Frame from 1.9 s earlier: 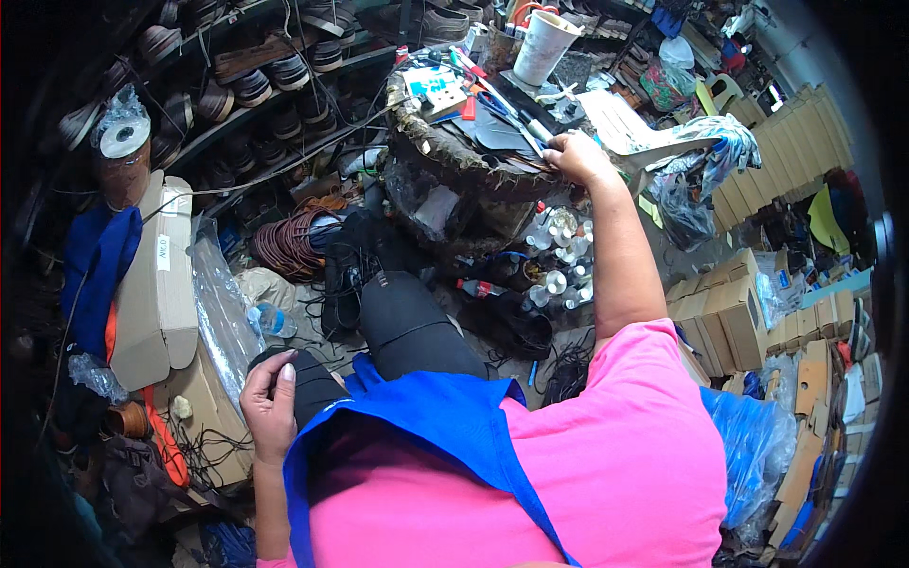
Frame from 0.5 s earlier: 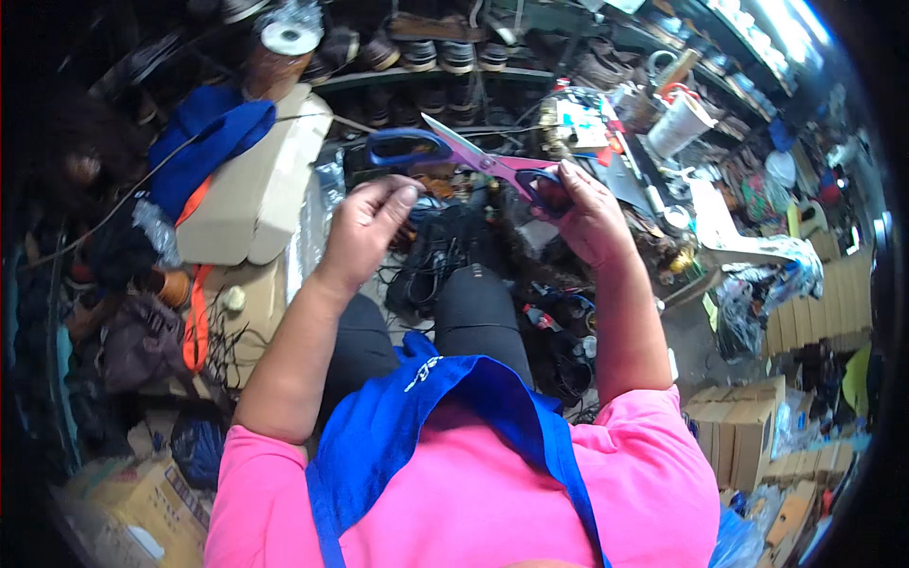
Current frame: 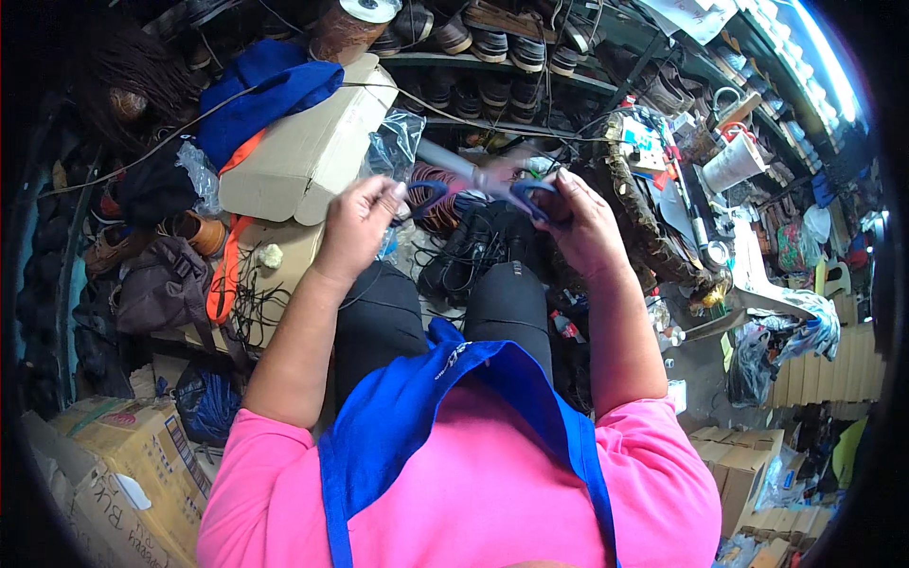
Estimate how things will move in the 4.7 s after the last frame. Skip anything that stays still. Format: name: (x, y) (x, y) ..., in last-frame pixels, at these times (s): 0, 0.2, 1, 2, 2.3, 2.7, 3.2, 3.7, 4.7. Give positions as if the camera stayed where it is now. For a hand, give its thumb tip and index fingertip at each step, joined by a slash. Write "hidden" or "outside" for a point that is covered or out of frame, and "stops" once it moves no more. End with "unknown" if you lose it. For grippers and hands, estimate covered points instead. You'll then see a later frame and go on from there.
blue-handled scissors: (480, 180) (474, 148) (433, 184) (452, 255) (452, 251) (457, 251) (521, 203) (707, 219) hidden
length of black thread: (372, 284) hidden hidden (407, 226) (418, 223) (426, 230) (424, 265) (422, 290) (419, 270)
left hand: (407, 194)/(402, 191) (461, 229)/(454, 225) (442, 200)/(442, 194) (408, 230)/(399, 192) (413, 224)/(404, 185) (429, 236)/(445, 245) (434, 257)/(445, 237) (418, 268)/(422, 260) (412, 257)/(417, 228)
right hand: (565, 174)/(543, 172) (541, 170)/(515, 172) (449, 245)/(442, 238) (493, 310)/(448, 295) (503, 313)/(457, 299) (518, 310)/(458, 305) (537, 268)/(512, 256) (694, 246)/(702, 255) (667, 201)/(667, 193)

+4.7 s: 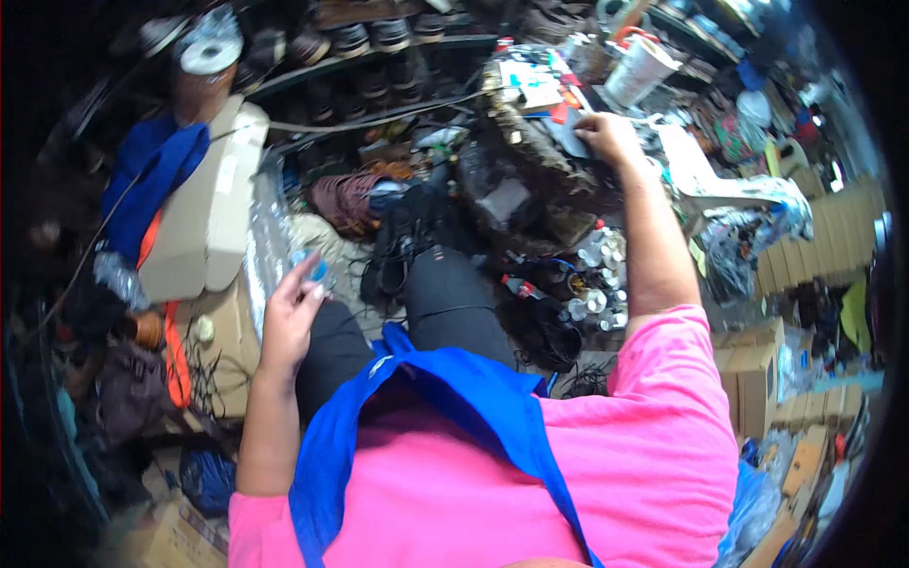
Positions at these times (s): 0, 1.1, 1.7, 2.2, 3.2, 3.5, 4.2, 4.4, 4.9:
blue-handled scissors: hidden hidden hidden (612, 147) (602, 126) (417, 237) (356, 215) (359, 205) (400, 247)
length of black thread: (330, 298) (288, 352) (281, 340) (343, 296) (383, 293) (381, 302) hidden hidden hidden
left hand: (318, 289)/(315, 258) (351, 359)/(351, 350) (289, 331)/(291, 323) (337, 302)/(349, 300) (361, 306)/(361, 289) (390, 301)/(380, 264) (328, 258)/(332, 253) (339, 255)/(341, 251) (282, 257)/(268, 216)
right hand: (576, 133)/(575, 125) (234, 332)/(231, 325) (264, 335)/(255, 323) (357, 284)/(354, 275) (602, 148)/(608, 129) (406, 250)/(405, 230) (455, 239)/(439, 229) (402, 250)/(376, 249) (396, 227)/(392, 232)

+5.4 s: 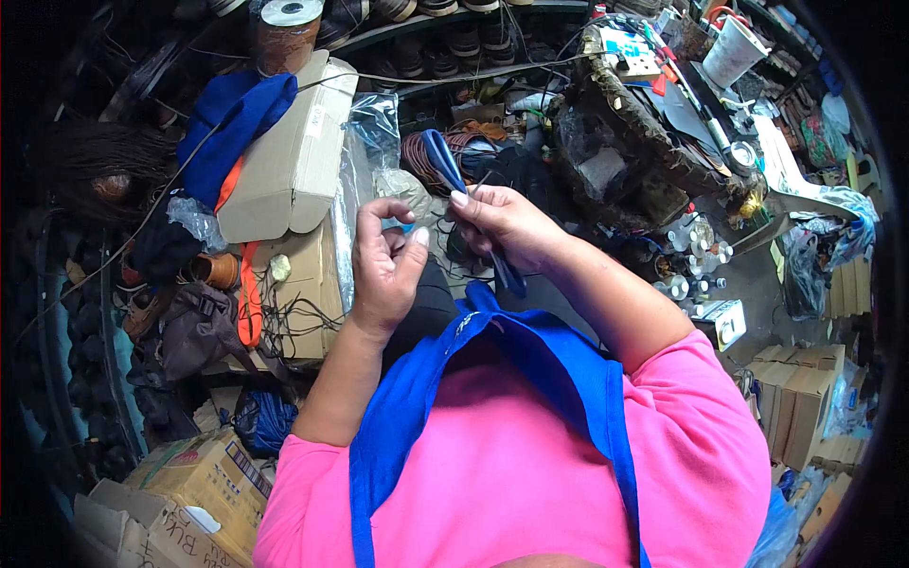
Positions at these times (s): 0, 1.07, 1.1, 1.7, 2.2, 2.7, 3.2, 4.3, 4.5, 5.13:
blue-handled scissors: (469, 210) (450, 245) (454, 241) (476, 209) (537, 208) (444, 266) (438, 231) (451, 209) (441, 212) (477, 203)
length of black thread: (438, 227) (405, 281) (403, 282) (446, 228) (379, 271) (426, 284) (416, 247) (435, 199) (432, 209) (419, 218)
left hand: (417, 236)/(409, 209) (392, 258)/(386, 258) (389, 256)/(383, 256) (426, 221)/(443, 209) (372, 265)/(375, 281) (409, 283)/(406, 285) (402, 250)/(409, 271) (412, 202)/(432, 217) (424, 205)/(443, 220) (405, 234)/(415, 247)
right hand: (453, 197)/(454, 221) (439, 249)/(470, 264) (447, 242)/(477, 260) (461, 222)/(479, 221) (542, 218)/(544, 238) (436, 272)/(444, 286) (419, 245)/(416, 252) (451, 205)/(431, 195) (436, 209)/(419, 210) (494, 184)/(459, 190)

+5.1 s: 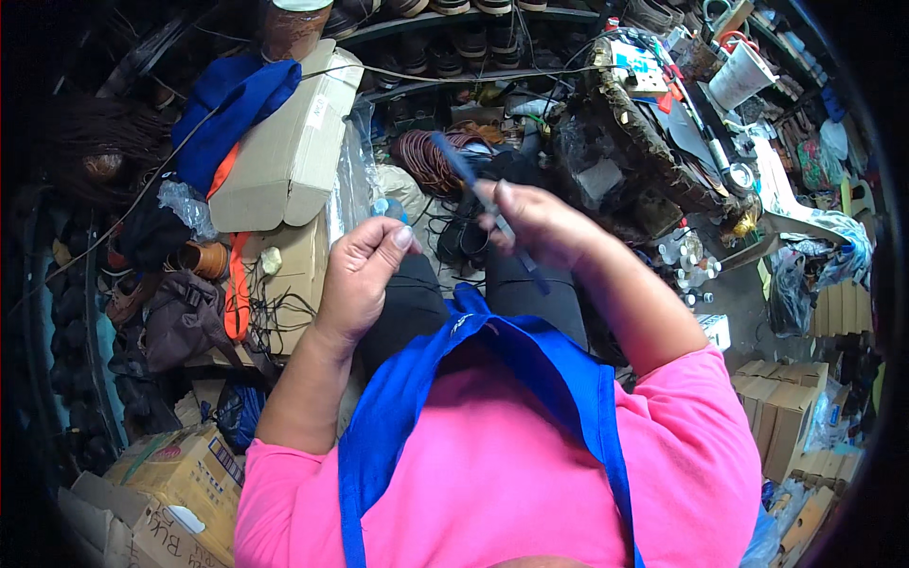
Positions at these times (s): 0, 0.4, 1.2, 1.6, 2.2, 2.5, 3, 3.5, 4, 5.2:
blue-handled scissors: (489, 210) (441, 232) (490, 174) (426, 250) (435, 259) (481, 210) (463, 235) (439, 262) (472, 210) (435, 183)
length of black thread: (420, 220) (421, 246) (385, 282) (409, 261) (413, 269) (400, 284) (375, 285) (408, 282) (443, 231) (410, 220)
left hand: (406, 235)/(414, 250) (395, 250)/(401, 263) (364, 242)/(372, 256) (392, 257)/(398, 267) (394, 263)/(402, 271) (375, 256)/(377, 268) (361, 250)/(367, 263) (379, 258)/(386, 266) (411, 249)/(417, 242) (395, 240)/(397, 243)
right hand: (501, 190)/(460, 193) (450, 221)/(425, 233) (500, 175)/(464, 193) (422, 252)/(409, 257) (428, 266)/(425, 271) (478, 220)/(458, 226) (459, 244)/(440, 247) (434, 267)/(423, 266) (471, 233)/(451, 198) (449, 175)/(410, 187)

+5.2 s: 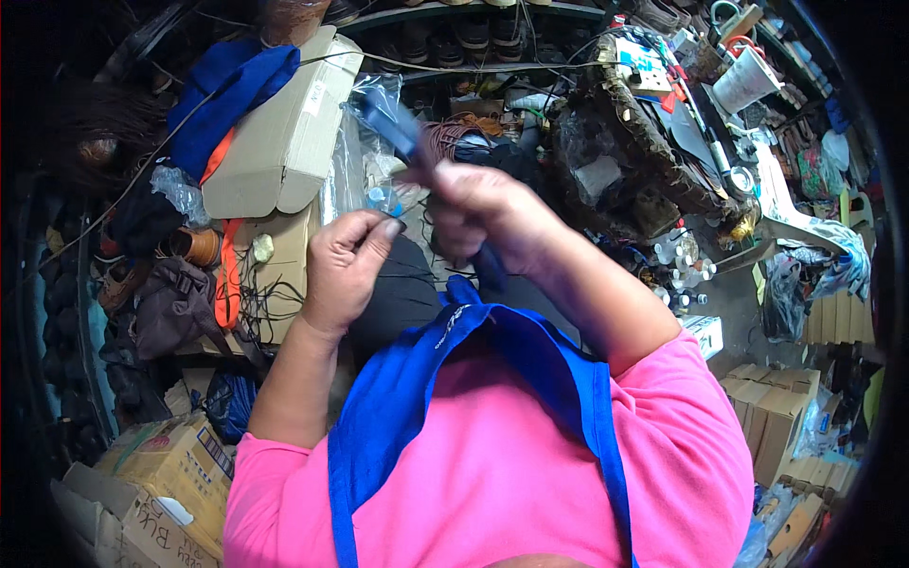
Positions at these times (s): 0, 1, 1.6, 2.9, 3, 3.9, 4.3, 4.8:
blue-handled scissors: (433, 173) (403, 205) (472, 133) (373, 190) (430, 121) (679, 112) (695, 114) (703, 157)
length of black thread: (406, 210) (405, 220) (400, 205) (389, 220) (386, 209) (394, 217) stops
left hand: (391, 230)/(392, 233) (395, 231)/(399, 238) (383, 234)/(388, 240) (384, 237)/(388, 245) (374, 238)/(381, 244) (382, 243)/(392, 243) (392, 239)/(408, 241) (385, 237)/(404, 236)
right hand: (447, 166)/(407, 177) (413, 189)/(409, 218) (486, 108)/(453, 135) (398, 173)/(386, 195) (439, 120)/(408, 138) (663, 122)/(672, 100) (697, 129)/(694, 109) (443, 198)/(430, 182)

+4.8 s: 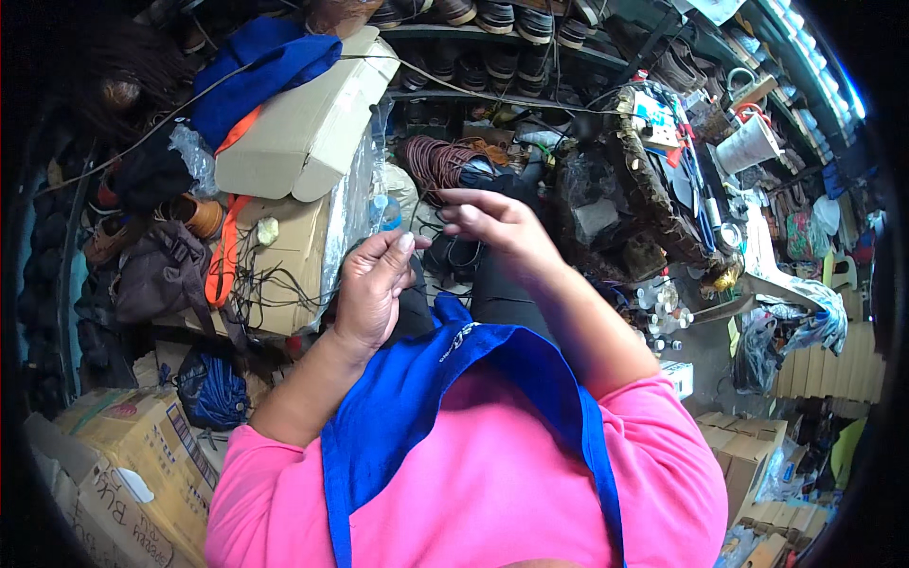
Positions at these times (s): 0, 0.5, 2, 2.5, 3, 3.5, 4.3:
length of black thread: (415, 220) (374, 262) (302, 306) (278, 276) (320, 346) (294, 318) (290, 313)
pale yellow wax lump: (267, 230) (267, 230) (262, 225) (274, 258) (323, 346) (283, 239) hidden
left hand: (403, 239)/(420, 242) (340, 263)/(346, 242) (264, 313)/(283, 303) (270, 290)/(280, 285) (323, 377)/(322, 372) (277, 348)/(293, 355) (262, 321)/(278, 321)
right hand: (464, 212)/(450, 196) (385, 257)/(401, 257) (274, 237)/(277, 215) (286, 243)/(278, 251) (340, 364)/(334, 353) (294, 250)/(297, 239) (273, 225)/(266, 196)

